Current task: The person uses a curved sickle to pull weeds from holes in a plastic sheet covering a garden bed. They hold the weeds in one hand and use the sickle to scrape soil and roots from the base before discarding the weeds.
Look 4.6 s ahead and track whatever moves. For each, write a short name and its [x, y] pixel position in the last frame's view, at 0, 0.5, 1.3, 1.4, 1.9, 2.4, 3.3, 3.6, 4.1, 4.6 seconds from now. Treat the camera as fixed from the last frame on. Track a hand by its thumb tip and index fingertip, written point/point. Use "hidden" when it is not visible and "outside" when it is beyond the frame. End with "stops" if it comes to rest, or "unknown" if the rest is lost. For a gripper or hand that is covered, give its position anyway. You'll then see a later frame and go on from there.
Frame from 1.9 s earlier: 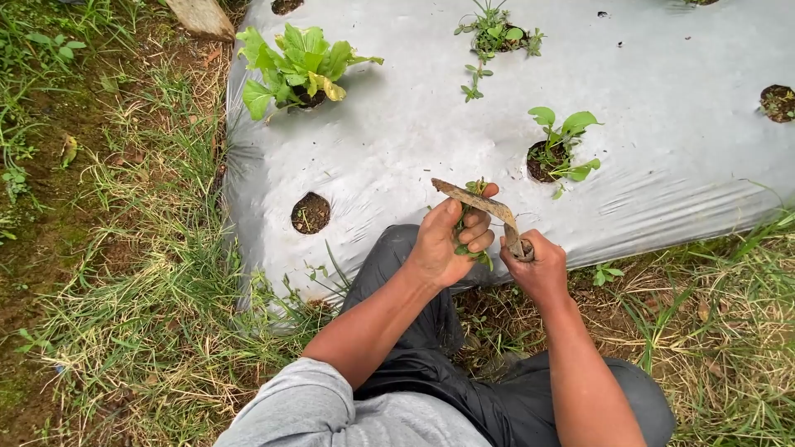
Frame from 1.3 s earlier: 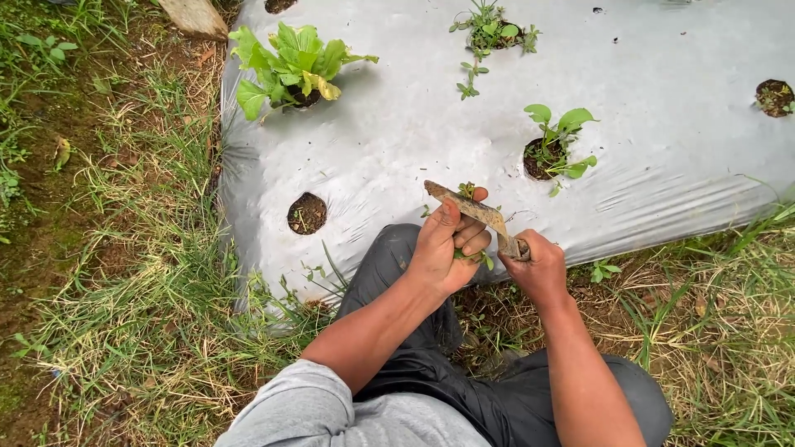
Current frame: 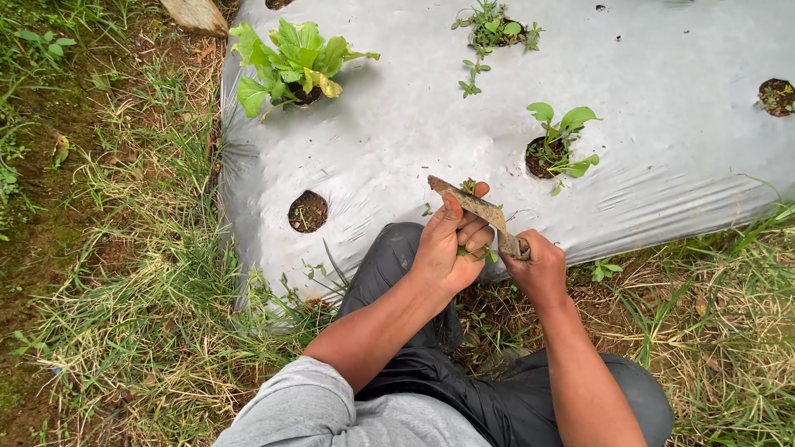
curved sickle with wooden handle: [502, 231] [503, 231] [520, 225] [518, 227] [512, 231] [509, 231] stops
small bunch of green weeds: [470, 222] [470, 222] [470, 225] [469, 225] [472, 216] [467, 200] [468, 195] stops
left hand: [449, 190]/[455, 220] [449, 190]/[455, 219] [468, 203]/[477, 195] [469, 203]/[478, 199] [468, 204]/[476, 200] [464, 196]/[485, 186] [456, 205]/[451, 216] [455, 194]/[484, 186] [459, 206]/[454, 215] [450, 191]/[453, 220]

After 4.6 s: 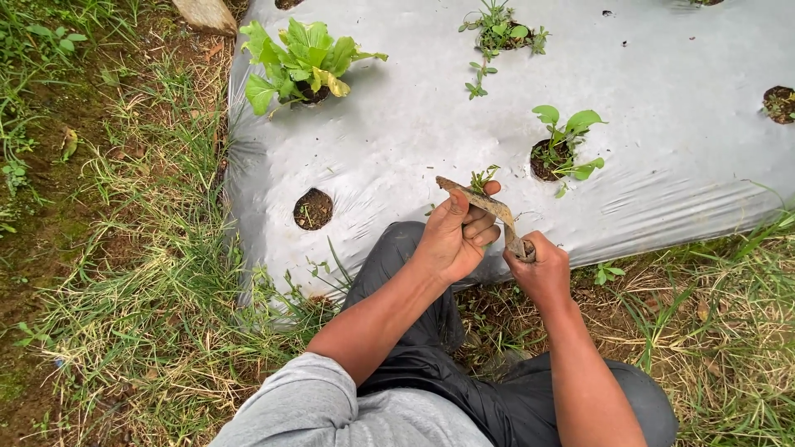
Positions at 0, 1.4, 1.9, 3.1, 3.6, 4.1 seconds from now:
left hand: [457, 188]/[459, 217] [448, 187]/[456, 218] [450, 185]/[466, 207] [472, 194]/[472, 192] [476, 199]/[473, 199] [478, 199]/[475, 205]

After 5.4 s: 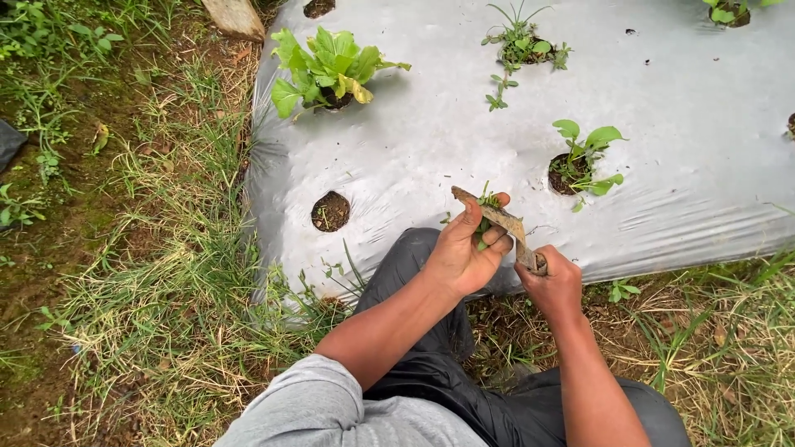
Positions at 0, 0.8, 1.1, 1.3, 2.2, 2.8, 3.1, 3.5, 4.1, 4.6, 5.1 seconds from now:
left hand: [472, 197]/[503, 196] [472, 202]/[495, 201] [462, 202]/[488, 213] [457, 197]/[469, 232] [493, 220]/[496, 201] [496, 216]/[496, 206] [493, 213]/[491, 207] [495, 214]/[487, 208] [489, 214]/[485, 208] [484, 219]/[482, 209] [486, 222]/[482, 211]

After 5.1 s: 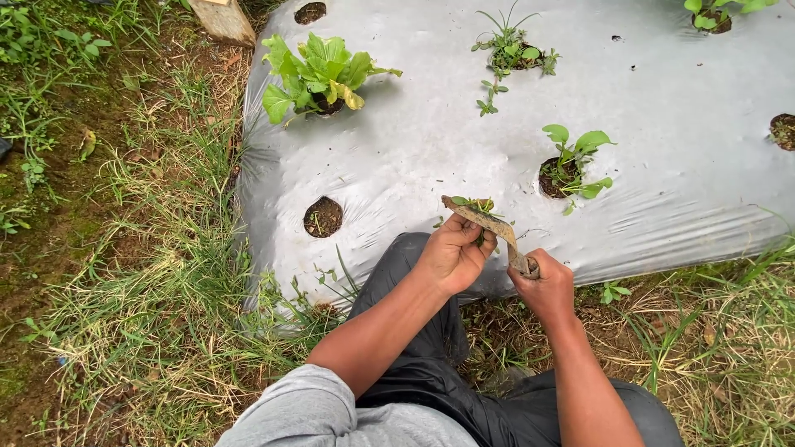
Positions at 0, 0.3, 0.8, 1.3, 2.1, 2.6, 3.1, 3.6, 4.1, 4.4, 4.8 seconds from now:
curved sickle with wooden handle: [513, 247] [516, 245] [517, 244] [511, 245] [510, 249] [514, 248] [515, 248] [516, 247] [514, 247] [518, 244] [543, 240]
left hand: [479, 225]/[475, 214] [483, 222]/[484, 211] [479, 221]/[477, 217] [465, 207]/[467, 226] [464, 211]/[466, 231] [464, 208]/[470, 227] [472, 218]/[479, 221] [480, 221]/[483, 216] stops
right hand: [507, 263]/[521, 268] [512, 262]/[522, 269] [514, 263]/[523, 268] [510, 266]/[522, 267] [510, 263]/[523, 265] [507, 266]/[524, 266] [508, 262]/[522, 267] [508, 263]/[524, 266] [506, 262]/[522, 266] [512, 262]/[522, 270] [523, 262]/[531, 281]

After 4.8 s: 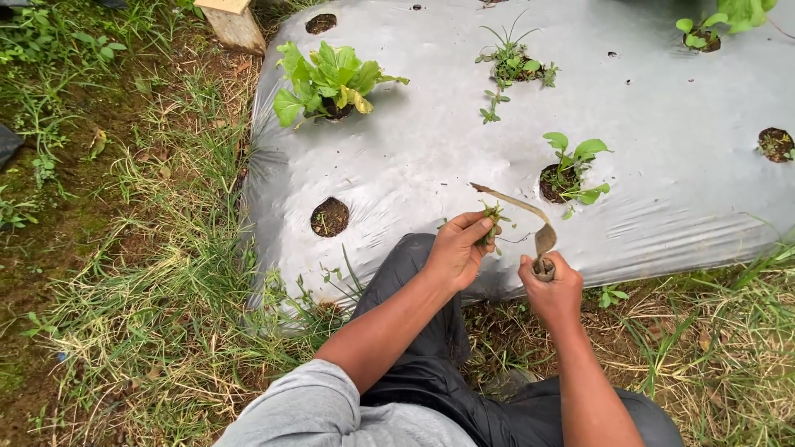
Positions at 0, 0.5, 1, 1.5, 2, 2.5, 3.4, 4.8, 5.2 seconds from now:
curved sickle with wooden handle: [544, 241] [605, 257] [680, 333] [664, 351] [649, 357] [600, 335] [610, 294] [621, 282] [597, 252]
small bunch of green weeds: [491, 222] [513, 278] hidden hidden hidden hidden hidden hidden hidden
left hand: [488, 221]/[488, 215] [515, 282]/[520, 274] [512, 325]/[513, 310] [471, 268]/[463, 274] [535, 284]/[535, 278] [601, 345]/[613, 342] [619, 306]/[597, 301] [546, 258]/[545, 255] [523, 232]/[520, 229]
right hand: [525, 262]/[533, 280] [560, 271]/[561, 295] [626, 325]/[621, 341] [609, 361]/[632, 370] [604, 368]/[624, 376] [554, 368]/[584, 369] [568, 324]/[574, 331] [582, 300]/[585, 307] [564, 273]/[566, 282]

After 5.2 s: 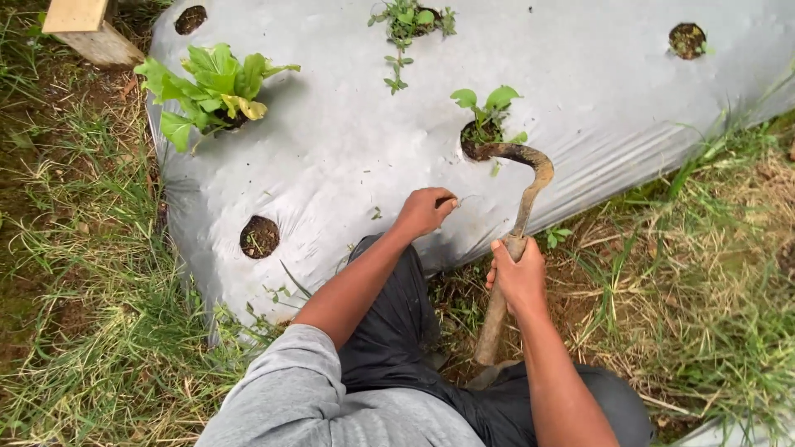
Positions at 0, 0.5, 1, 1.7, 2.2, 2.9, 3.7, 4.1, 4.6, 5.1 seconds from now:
curved sickle with wooden handle: [524, 211] [475, 136] [436, 74] [423, 60] [428, 63] [431, 60] [424, 60] stops
left hand: [457, 201]/[455, 197] [411, 86]/[405, 77] [396, 63]/[391, 61] [384, 44]/[386, 42] [390, 47]/[390, 37] [400, 40]/[399, 41] [394, 40]/[396, 45] stops
right hand: [497, 240]/[502, 247] [453, 161]/[459, 170] [423, 94]/[430, 100] [411, 76]/[418, 82] stops

